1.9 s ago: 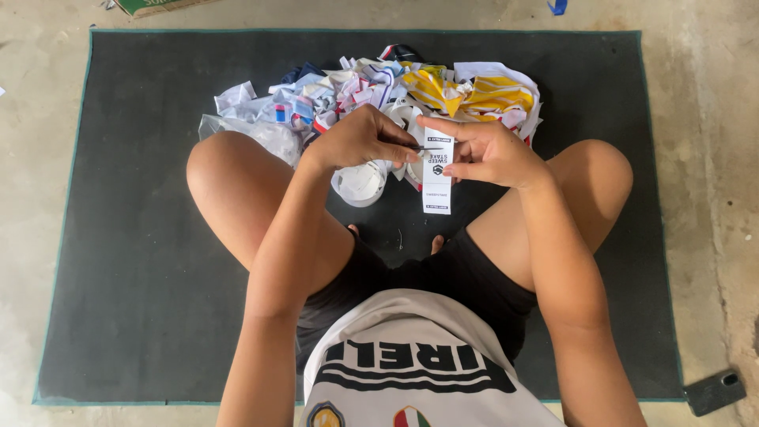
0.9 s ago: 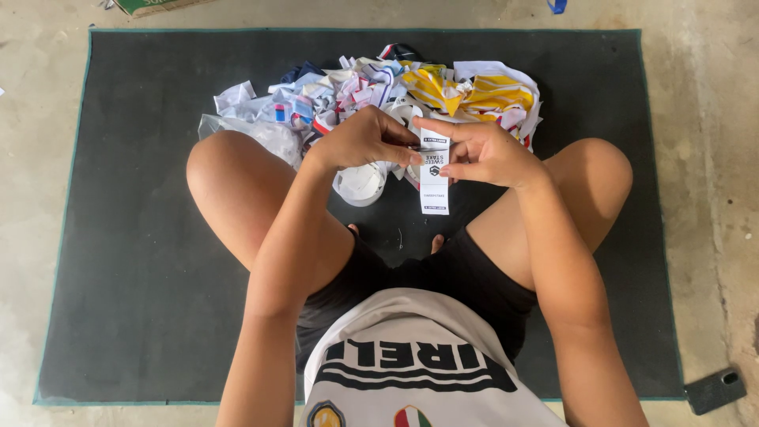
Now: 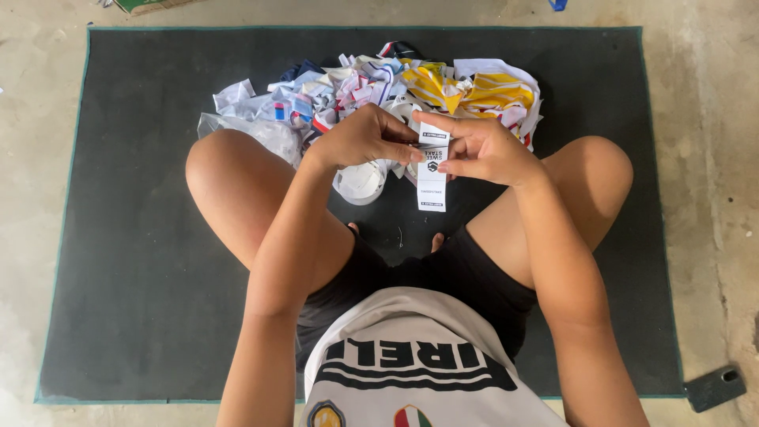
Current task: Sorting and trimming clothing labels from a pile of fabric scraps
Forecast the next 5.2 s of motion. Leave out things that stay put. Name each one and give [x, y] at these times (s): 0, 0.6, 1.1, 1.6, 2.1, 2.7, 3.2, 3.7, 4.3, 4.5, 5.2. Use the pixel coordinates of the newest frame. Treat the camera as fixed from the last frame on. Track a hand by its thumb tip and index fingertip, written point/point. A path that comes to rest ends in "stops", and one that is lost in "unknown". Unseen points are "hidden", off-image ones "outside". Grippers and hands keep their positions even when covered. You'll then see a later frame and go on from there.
small thread snips: [417, 146] [421, 150] [421, 150] [423, 150] [425, 150] [403, 105] [408, 104] [347, 133] [346, 135] [355, 104] [383, 114]
long white printed label ribbon: [434, 133] [428, 138] [429, 138] [428, 138] [428, 137] [466, 94] [471, 88] [483, 132] [479, 125] [473, 128] [418, 124]
white Sweep Stake label: [432, 179] [427, 183] [427, 184] [427, 183] [428, 183] [448, 148] [431, 125] hidden hidden hidden hidden
left hand: [421, 162]/[424, 141] [422, 163]/[424, 147] [421, 165]/[424, 147] [423, 164]/[425, 146] [420, 166]/[422, 149] [427, 121]/[410, 119] [425, 128]/[405, 113] [354, 153]/[343, 150] [355, 150]/[341, 146] [361, 95]/[366, 115] [413, 98]/[414, 94]
right hand: [445, 169]/[426, 115] [433, 174]/[412, 115] [433, 175]/[412, 116] [434, 174]/[412, 116] [435, 175]/[412, 114] [459, 140]/[463, 68] [464, 120]/[470, 63] [494, 101]/[495, 78] [491, 102]/[495, 75] [481, 104]/[481, 82] [421, 126]/[412, 108]

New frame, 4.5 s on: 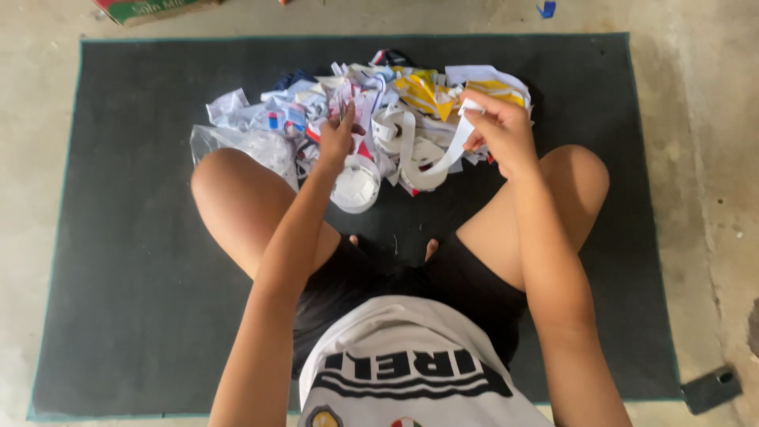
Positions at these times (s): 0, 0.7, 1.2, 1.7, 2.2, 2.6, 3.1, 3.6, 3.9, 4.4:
small thread snips: [344, 114] [371, 124] [344, 105] [387, 115] [381, 117] [389, 114] [398, 121] stops
long white printed label ribbon: [460, 136] [405, 134] [394, 124] [417, 138] [418, 131] [420, 132] [441, 109] [453, 96] stops
left hand: [350, 104]/[356, 124] [399, 108]/[400, 104] [386, 105]/[384, 92] [415, 127]/[394, 68] [413, 115]/[382, 60] [416, 116]/[389, 62] [432, 136]/[406, 69] [427, 134]/[410, 77] stops
right hand: [467, 113]/[466, 91] [408, 135]/[398, 118] [418, 168]/[402, 144] [431, 137]/[424, 84] [442, 121]/[419, 90] [444, 114]/[415, 91] [466, 102]/[458, 61] [443, 126]/[486, 44] [443, 127]/[479, 46] [451, 116]/[473, 50]

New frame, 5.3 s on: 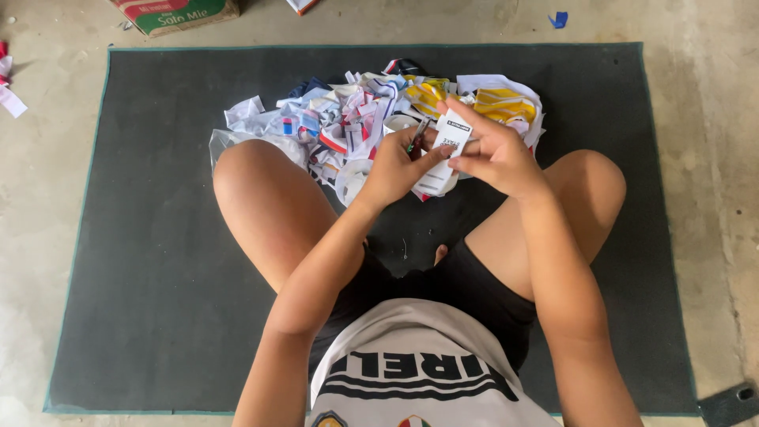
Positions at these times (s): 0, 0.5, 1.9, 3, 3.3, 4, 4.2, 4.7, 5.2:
small thread snips: [417, 136] [409, 133] [424, 162] stops
long white printed label ribbon: [451, 136] [439, 133] [458, 140] [449, 149] stops
white Sweep Stake label: hidden hidden [464, 174] [454, 187] stops
left hand: [450, 151]/[444, 144] [436, 139]/[433, 134] [429, 177]/[432, 172] [425, 176]/[429, 176] [424, 181]/[427, 170] stops
right hand: [452, 164]/[452, 98] [448, 142]/[446, 111] [470, 169]/[461, 127] [461, 182]/[449, 137] [458, 182]/[445, 140] stops

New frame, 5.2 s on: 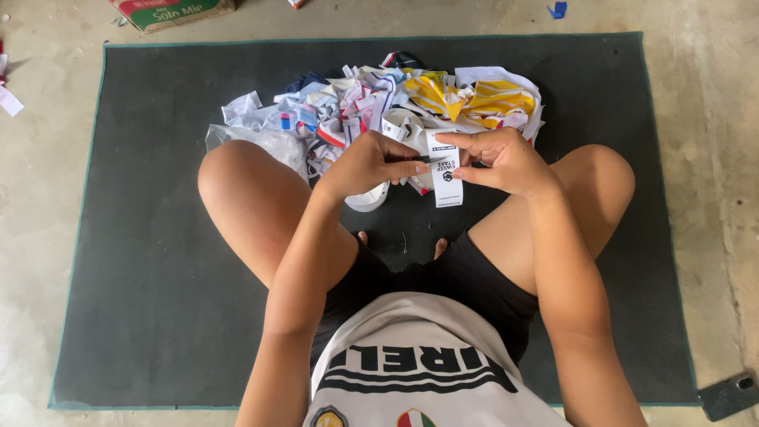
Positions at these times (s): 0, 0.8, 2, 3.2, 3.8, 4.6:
long white printed label ribbon: [442, 144] [441, 145] [441, 144] [429, 147] stops
right hand: [455, 175]/[439, 136] [452, 176]/[437, 137] [453, 174]/[438, 134] [441, 179]/[426, 138] [438, 180]/[423, 141] [436, 181]/[421, 144]

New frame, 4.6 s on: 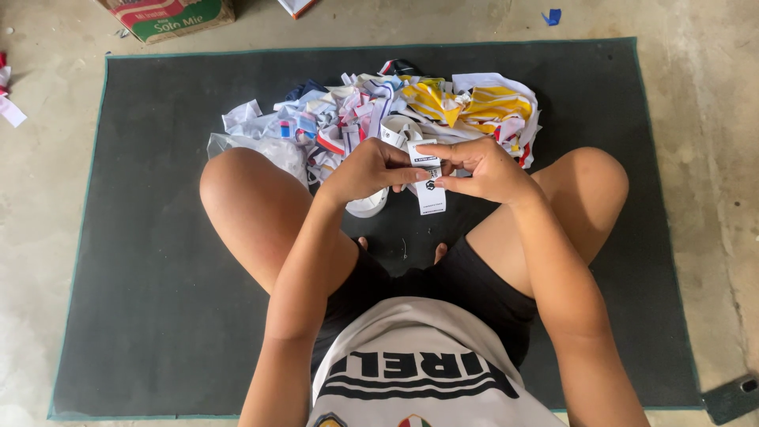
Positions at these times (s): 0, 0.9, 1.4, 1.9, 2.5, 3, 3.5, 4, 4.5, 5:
long white printed label ribbon: [423, 154] [425, 152] [425, 153] [429, 151] [429, 152] [425, 154] [426, 154] [461, 115] [448, 115] [451, 110]
white Sweep Stake label: [431, 191] [431, 190] [433, 191] [435, 189] [435, 189] [433, 191] [433, 191] [457, 160] [443, 169] [436, 168]
left hand: [423, 177]/[422, 174] [423, 178]/[421, 173] [422, 179]/[421, 175] [422, 179]/[420, 173] [420, 178]/[420, 172] [420, 179]/[420, 172] [422, 180]/[418, 176] [426, 174]/[406, 171] [441, 175]/[432, 167] [435, 172]/[426, 168]
right hand: [434, 186]/[418, 150] [435, 183]/[420, 144] [437, 184]/[420, 146] [440, 181]/[424, 144] [440, 182]/[424, 144] [437, 184]/[421, 147] [439, 184]/[423, 146] [469, 157]/[468, 102] [455, 156]/[456, 103] [449, 137]/[460, 89]

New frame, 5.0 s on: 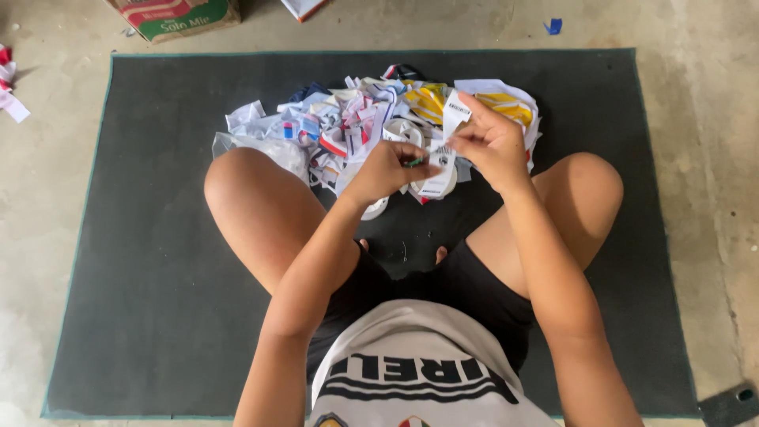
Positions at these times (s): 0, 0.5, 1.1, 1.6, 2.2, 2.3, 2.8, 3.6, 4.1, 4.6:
small thread snips: [416, 160] [401, 160] [363, 168] [371, 157] [383, 140] [393, 138] [391, 138] [388, 142] [389, 140] [402, 149]
long white printed label ribbon: [455, 114] [452, 117] [460, 143] [469, 148] [451, 130] [450, 129] [431, 126] [421, 133] [423, 144] [439, 137]
white Sweep Stake label: [439, 171] [420, 177] hidden hidden hidden hidden hidden hidden hidden hidden
left hand: [438, 174]/[430, 170] [420, 175]/[412, 170] [371, 176]/[366, 170] [356, 174]/[346, 178] [411, 132]/[410, 156] [423, 137]/[419, 148] [419, 132]/[426, 123] [421, 146]/[410, 111] [421, 145]/[401, 102] [432, 158]/[419, 109]
right hand: [452, 141]/[464, 93] [448, 137]/[460, 95] [465, 124]/[475, 95] [479, 125]/[487, 102] [478, 109]/[473, 98] [474, 110]/[470, 99] [438, 136]/[433, 118] [448, 155]/[436, 128] [454, 124]/[448, 112] [462, 120]/[444, 101]

